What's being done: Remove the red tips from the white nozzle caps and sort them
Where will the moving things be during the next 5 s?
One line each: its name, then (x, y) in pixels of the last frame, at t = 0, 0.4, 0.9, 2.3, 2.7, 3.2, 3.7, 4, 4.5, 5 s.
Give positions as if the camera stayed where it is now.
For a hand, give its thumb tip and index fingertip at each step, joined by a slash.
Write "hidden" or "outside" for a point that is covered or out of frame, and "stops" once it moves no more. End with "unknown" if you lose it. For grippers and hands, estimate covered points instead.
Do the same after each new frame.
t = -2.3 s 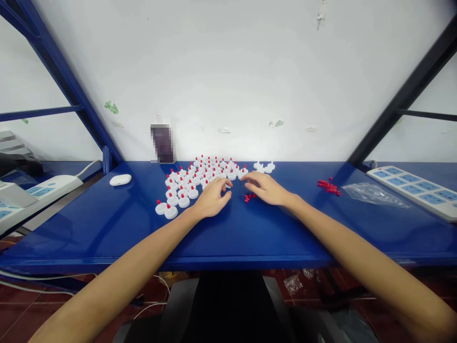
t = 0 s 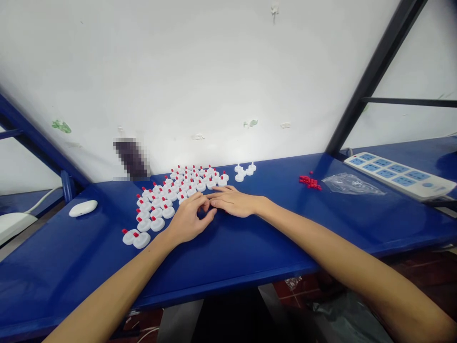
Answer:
white nozzle cap: (130, 237) (130, 237) (130, 237) (130, 237) (131, 238) (188, 222) (215, 199) (216, 200) (215, 213) (213, 198)
white nozzle cap: (141, 240) (141, 240) (141, 240) hidden (142, 241) (197, 215) (218, 194) (217, 194) (216, 195) hidden
small red tip: (124, 231) (124, 231) (124, 231) (124, 231) (126, 233) (160, 219) (193, 206) (211, 198) (209, 212) hidden
small red tip: (136, 234) (136, 234) (136, 234) hidden (136, 236) (195, 210) (202, 202) (207, 197) (215, 189) hidden
left hand: (214, 209)/(206, 213) (211, 218)/(206, 224) (211, 218)/(219, 214) (177, 200)/(170, 210) (146, 236)/(132, 229) (194, 222)/(189, 218) (220, 204)/(217, 198) (220, 207)/(221, 197) (219, 218)/(219, 211) (219, 201)/(219, 197)
right hand: (211, 202)/(203, 208) (231, 180)/(233, 189) (252, 173)/(247, 175) (230, 191)/(224, 192) (229, 192)/(224, 193) (228, 192)/(224, 193) (227, 194)/(221, 193) (226, 191)/(223, 194) (220, 211)/(230, 211) (218, 196)/(225, 205)

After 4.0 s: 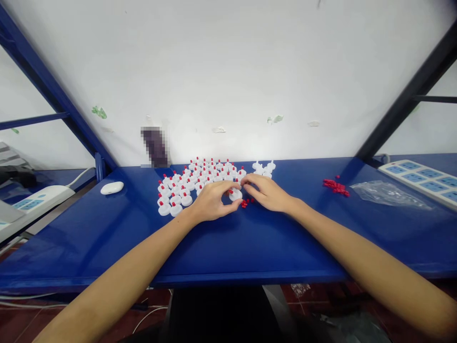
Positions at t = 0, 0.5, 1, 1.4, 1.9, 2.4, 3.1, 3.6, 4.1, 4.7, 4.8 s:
white nozzle cap: (235, 194) (234, 207) (233, 192) (231, 194) (232, 191) (231, 193) (230, 196) (229, 193) (235, 201) (237, 189) (237, 190)
small red tip: (231, 191) (227, 205) hidden hidden hidden hidden hidden hidden hidden hidden hidden
small red tip: (229, 188) (237, 180) stops
left hand: (239, 201)/(240, 192) (237, 212)/(237, 205) (238, 195)/(238, 191) (239, 199)/(233, 198) (237, 187)/(226, 205) (239, 187)/(231, 204) (237, 199)/(229, 202) (244, 197)/(229, 201) (237, 205)/(231, 202) (239, 201)/(234, 207) (239, 200)/(235, 209)
right hand: (246, 187)/(241, 190) (240, 204)/(250, 206) (238, 190)/(245, 200) (238, 192)/(246, 201) (237, 190)/(240, 200) (240, 192)/(235, 194) (237, 194)/(243, 202) (237, 198)/(242, 208) (230, 210)/(238, 202) (235, 195)/(249, 204) (237, 192)/(250, 204)

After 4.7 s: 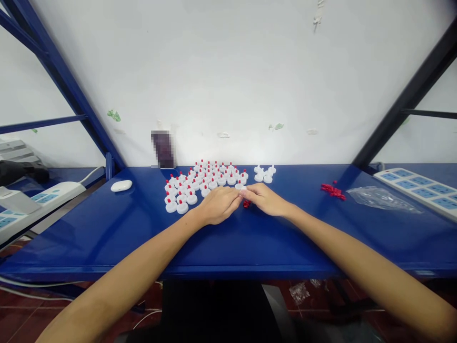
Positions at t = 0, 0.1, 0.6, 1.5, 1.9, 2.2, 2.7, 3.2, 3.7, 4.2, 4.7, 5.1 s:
white nozzle cap: (241, 188) (240, 188) (246, 192) (287, 159) (279, 172) (274, 175) (274, 177) stops
small red tip: hidden hidden hidden (240, 181) (240, 181) (240, 181) (240, 181) (236, 184) (233, 187) (238, 189) hidden hidden
left hand: (241, 199)/(237, 205) (242, 198)/(238, 207) (244, 191)/(231, 202) (227, 183)/(223, 196) (238, 202)/(239, 201) (243, 205)/(244, 205) (240, 199)/(243, 200) (236, 197)/(236, 194) (239, 192)/(234, 194) (238, 191)/(240, 191) (239, 195)/(240, 196) (239, 196)/(237, 203)
right hand: (238, 193)/(251, 203) (240, 191)/(252, 202) (244, 198)/(246, 194) (285, 156)/(284, 164) (276, 175)/(274, 168) (271, 176)/(274, 176) (258, 182)/(252, 174) (251, 192)/(235, 185) (247, 191)/(238, 184) (240, 198)/(244, 197) (240, 198)/(246, 195) (240, 195)/(252, 201)

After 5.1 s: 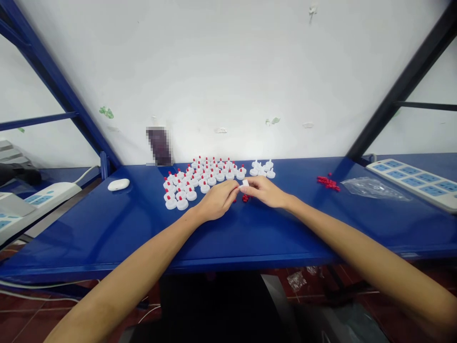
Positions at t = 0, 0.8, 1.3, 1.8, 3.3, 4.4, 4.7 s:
white nozzle cap: (245, 184) (258, 175) (277, 160) (278, 169) hidden (276, 169) (276, 169)
white nozzle cap: (241, 175) (241, 175) (241, 175) (241, 175) (249, 183) (248, 184) (248, 177)
small red tip: hidden (240, 169) (240, 169) (240, 169) (249, 177) hidden hidden
left hand: (239, 191)/(237, 197) (235, 183)/(229, 197) (233, 193)/(236, 192) (231, 194)/(239, 190) (228, 194)/(236, 190) (235, 197)/(239, 196) (239, 195)/(245, 194)
right hand: (240, 190)/(252, 195) (255, 181)/(251, 177) (276, 160)/(270, 162) (278, 165)/(276, 167) (253, 183)/(248, 176) (251, 187)/(248, 182) (250, 183)/(249, 177)

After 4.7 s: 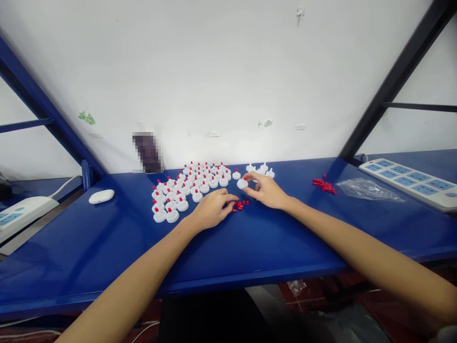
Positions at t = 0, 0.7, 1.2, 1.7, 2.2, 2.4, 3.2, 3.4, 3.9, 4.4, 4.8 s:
white nozzle cap: (242, 183) (246, 180) (245, 179) (244, 177) (247, 177) (251, 179) (248, 180) (248, 181) (249, 180) (249, 182) (246, 185)
small red tip: (235, 211) (239, 220) (247, 225) (280, 237) (280, 237) (280, 237) (280, 237) (280, 237) (280, 237) hidden hidden
left hand: (233, 203)/(239, 201) (231, 198)/(230, 201) (250, 229)/(226, 219) (242, 217)/(226, 219) (239, 214)/(226, 218) (238, 214)/(226, 218) (234, 211)/(223, 217) (234, 210)/(223, 217) (261, 232)/(260, 227) (275, 233)/(266, 229) (247, 210)/(241, 206)
right hand: (244, 190)/(244, 182) (252, 185)/(247, 183) (249, 188)/(239, 178) (251, 186)/(244, 182) (250, 187)/(244, 174) (251, 187)/(247, 178) (248, 183)/(245, 178) (248, 184)/(245, 180) (248, 183)/(245, 180) (248, 184)/(244, 181) (246, 188)/(242, 184)

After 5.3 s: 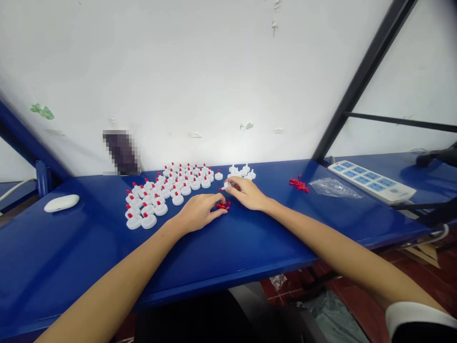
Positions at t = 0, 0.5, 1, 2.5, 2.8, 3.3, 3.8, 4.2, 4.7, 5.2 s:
white nozzle cap: (228, 185) (226, 185) (224, 190) (224, 191) (225, 192) (224, 193) (228, 195) (228, 193) (228, 195) (234, 194)
left hand: (226, 211)/(224, 206) (220, 194)/(216, 191) (219, 193)/(218, 196) (219, 193)/(211, 204) (218, 195)/(213, 205) (218, 197)/(217, 202) (223, 199)/(217, 208) (223, 196)/(217, 209) (223, 189)/(214, 202) (227, 193)/(219, 208)
right hand: (227, 187)/(225, 185) (226, 185)/(223, 185) (224, 191)/(221, 190) (224, 200)/(219, 188) (223, 196)/(220, 197) (220, 199)/(221, 195) (225, 191)/(232, 205) (225, 198)/(228, 202) (229, 197)/(223, 191) (227, 195)/(237, 205)

